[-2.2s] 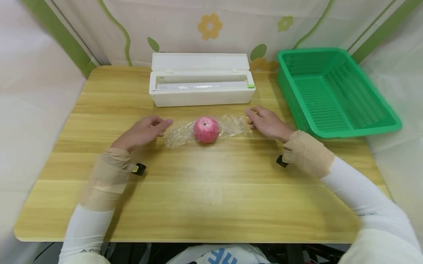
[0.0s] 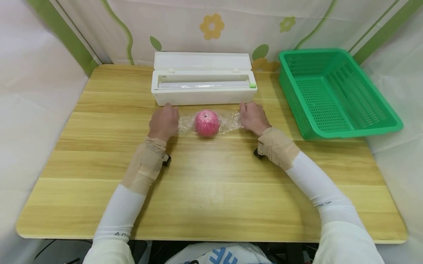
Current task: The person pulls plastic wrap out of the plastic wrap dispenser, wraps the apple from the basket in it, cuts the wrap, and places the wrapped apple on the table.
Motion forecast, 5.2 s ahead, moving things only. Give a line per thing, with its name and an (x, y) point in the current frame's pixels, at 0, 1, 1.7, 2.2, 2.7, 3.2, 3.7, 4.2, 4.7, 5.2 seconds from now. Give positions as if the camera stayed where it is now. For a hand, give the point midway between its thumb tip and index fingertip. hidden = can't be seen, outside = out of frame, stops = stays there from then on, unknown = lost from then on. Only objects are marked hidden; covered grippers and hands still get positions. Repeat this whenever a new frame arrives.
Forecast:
red apple: (207, 123) (207, 123) (210, 128) (205, 132) (208, 132) (207, 132) (204, 130) (206, 134) (203, 122) (201, 121)
sheet of clear plastic wrap: (208, 122) (207, 125) (208, 128) (206, 131) (209, 132) (207, 132) (205, 130) (213, 133) (213, 122) (211, 121)
left hand: (172, 111) (190, 124) (181, 124) (179, 117) (189, 123) (185, 118) (188, 119) (202, 123) stops
right hand: (243, 109) (220, 123) (232, 120) (231, 116) (223, 121) (228, 116) (221, 116) (236, 121) (233, 112) (234, 107)

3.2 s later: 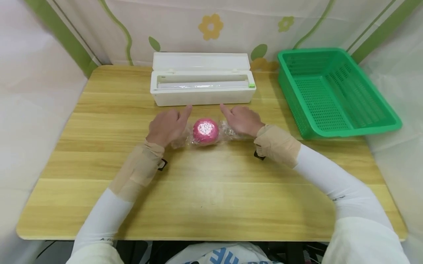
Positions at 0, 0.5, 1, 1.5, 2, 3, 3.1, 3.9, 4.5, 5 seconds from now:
red apple: (206, 131) (203, 129) (206, 133) (203, 122) (201, 121) (200, 120) (200, 120) (202, 120) (197, 117) (194, 112)
sheet of clear plastic wrap: (206, 132) (204, 130) (212, 133) (212, 122) (211, 121) (209, 119) (209, 119) (209, 119) (201, 117) (195, 113)
left hand: (184, 118) (187, 119) (201, 123) (206, 125) (204, 123) (202, 122) (202, 122) (203, 120) (199, 121) (196, 115)
right hand: (227, 115) (220, 116) (235, 121) (232, 111) (233, 107) (230, 106) (230, 105) (229, 107) (220, 106) (210, 108)

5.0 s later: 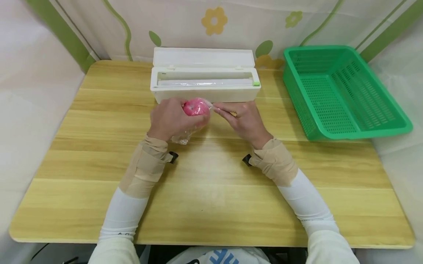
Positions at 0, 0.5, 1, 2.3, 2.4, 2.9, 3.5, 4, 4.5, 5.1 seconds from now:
red apple: (196, 111) (195, 108) (196, 110) (197, 98) (200, 97) (214, 98) (212, 103) (213, 104) (216, 109) (218, 114)
sheet of clear plastic wrap: (198, 112) (196, 110) (198, 111) (197, 104) (201, 103) (214, 102) (212, 104) (213, 106) (216, 109) (218, 115)
left hand: (198, 114) (198, 112) (197, 113) (193, 94) (196, 93) (206, 94) (209, 100) (212, 103) (213, 109) (219, 111)
right hand: (213, 107) (208, 110) (207, 109) (213, 95) (219, 91) (220, 92) (222, 92) (224, 91) (226, 94) (223, 95)

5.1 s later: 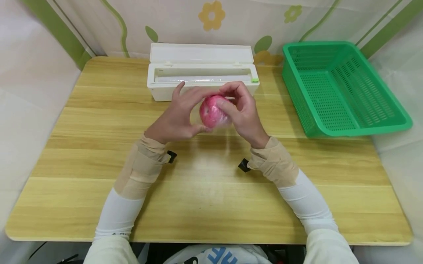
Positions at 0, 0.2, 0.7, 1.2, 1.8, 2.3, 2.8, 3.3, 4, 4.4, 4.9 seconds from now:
red apple: (215, 111) (207, 91) (190, 80) (192, 92) (196, 97) (199, 92) (204, 92) (206, 93) (210, 89) stops
sheet of clear plastic wrap: (215, 112) (207, 92) (199, 84) (201, 92) (205, 96) (208, 91) (211, 92) stops
left hand: (216, 109) (207, 89) (182, 78) (192, 84) (195, 85) (198, 86) (204, 87) (209, 90) (211, 88) (211, 92) (208, 95)
right hand: (221, 92) (230, 82) (216, 88) (226, 90) (229, 88) (234, 83) (232, 84) (232, 83) (236, 79) (225, 85) (226, 84)

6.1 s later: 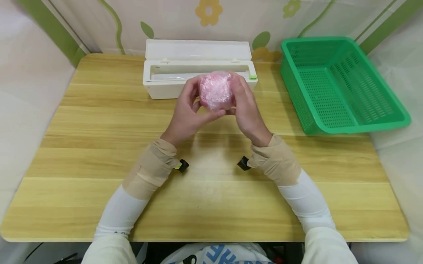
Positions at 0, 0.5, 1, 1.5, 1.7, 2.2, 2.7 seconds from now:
red apple: (216, 91) (217, 96) (220, 98) (215, 106) (212, 106) (213, 111) (209, 112)
sheet of clear plastic wrap: (216, 91) (217, 96) (220, 99) (214, 107) (212, 107) (213, 112) (208, 114)
left hand: (215, 93) (211, 87) (208, 90) (212, 104) (210, 105) (207, 104) (197, 102)
right hand: (230, 73) (220, 78) (216, 90) (209, 106) (209, 106) (211, 107) (216, 111)

